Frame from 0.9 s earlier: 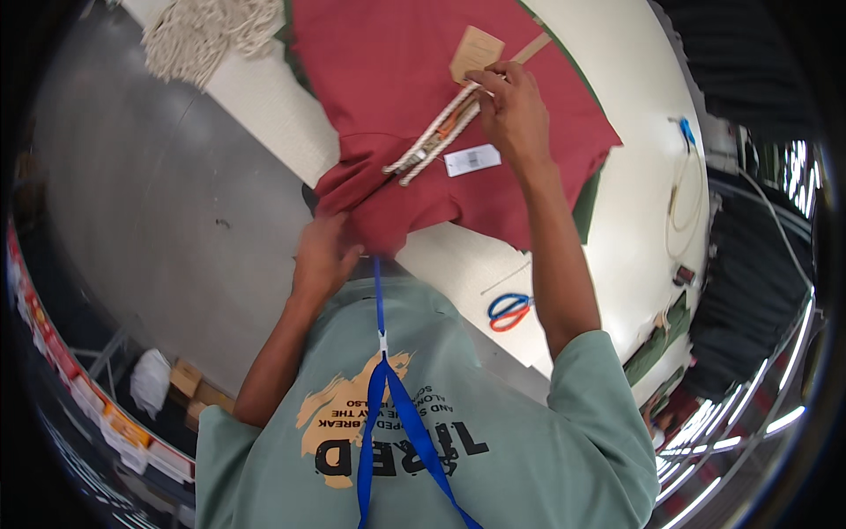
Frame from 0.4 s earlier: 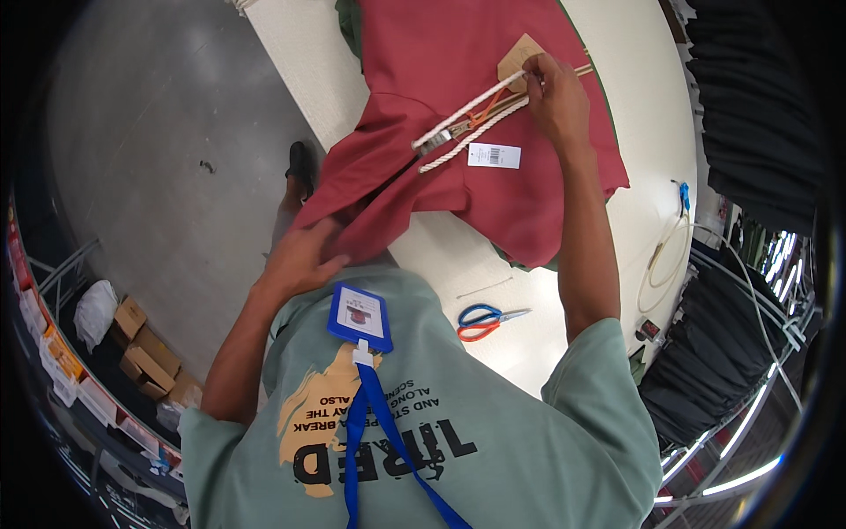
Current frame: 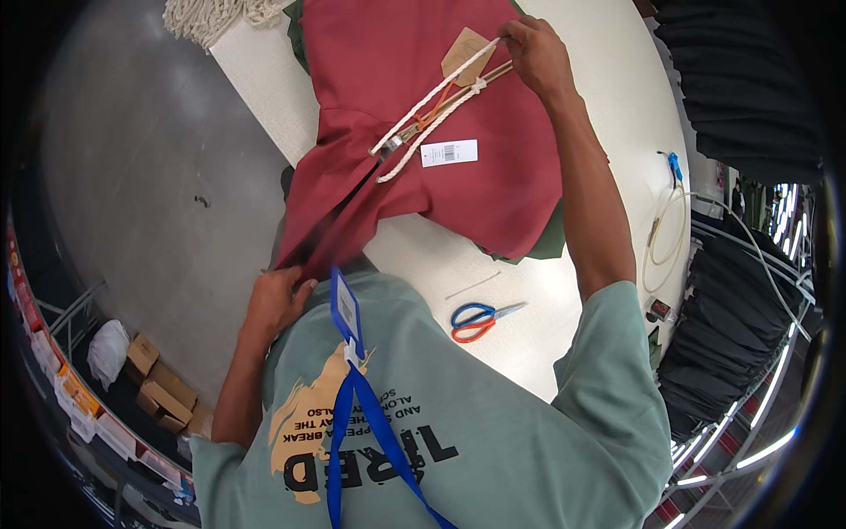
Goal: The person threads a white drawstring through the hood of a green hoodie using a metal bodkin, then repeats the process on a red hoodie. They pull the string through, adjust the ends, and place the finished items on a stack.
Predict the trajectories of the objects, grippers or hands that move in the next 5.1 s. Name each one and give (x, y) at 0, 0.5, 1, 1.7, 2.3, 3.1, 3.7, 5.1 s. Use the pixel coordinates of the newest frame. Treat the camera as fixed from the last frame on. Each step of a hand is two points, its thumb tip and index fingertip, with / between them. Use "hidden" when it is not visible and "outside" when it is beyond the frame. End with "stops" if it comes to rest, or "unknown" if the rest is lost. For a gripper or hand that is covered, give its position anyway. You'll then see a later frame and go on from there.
red hoodie: (416, 132) (449, 97) (442, 79) (433, 101) (471, 85) (457, 91) (481, 100) (611, 429)
white drawstring: (434, 106) (440, 119) (446, 118) (447, 116) (505, 62) (416, 117) (410, 19) (650, 423)
left hand: (312, 283)/(295, 286) (324, 264)/(312, 258) (317, 226)/(312, 212) (355, 95)/(361, 98) (395, 11)/(402, 12) (331, 90)/(336, 118) outside (682, 399)/(678, 396)
right hand: (506, 40)/(501, 34) (490, 94)/(477, 79) (505, 126)/(506, 123) (462, 211)/(449, 213) (520, 198)/(508, 198) (574, 224)/(558, 216) (628, 311)/(615, 287) (584, 500)/(585, 492)

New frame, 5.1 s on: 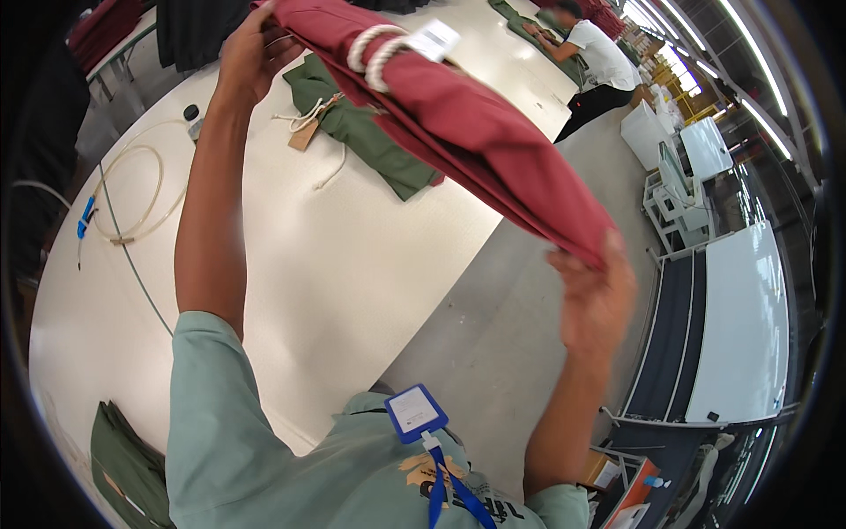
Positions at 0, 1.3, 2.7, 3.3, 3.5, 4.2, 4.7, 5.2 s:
red hoodie: (449, 119) (377, 108) stops
green hoodie: (126, 469) (126, 469) (153, 490) (154, 512) (152, 508) (140, 503) stops
white drawstring: (377, 53) (320, 116) (320, 116) (320, 116) (320, 116) hidden hidden hidden
left hand: (269, 18)/(284, 25) outside unknown
right hand: (610, 244)/(582, 239) (367, 503)/(371, 501) (150, 508)/(147, 498) (164, 495)/(151, 484) (165, 493)/(152, 482) outside outside unknown

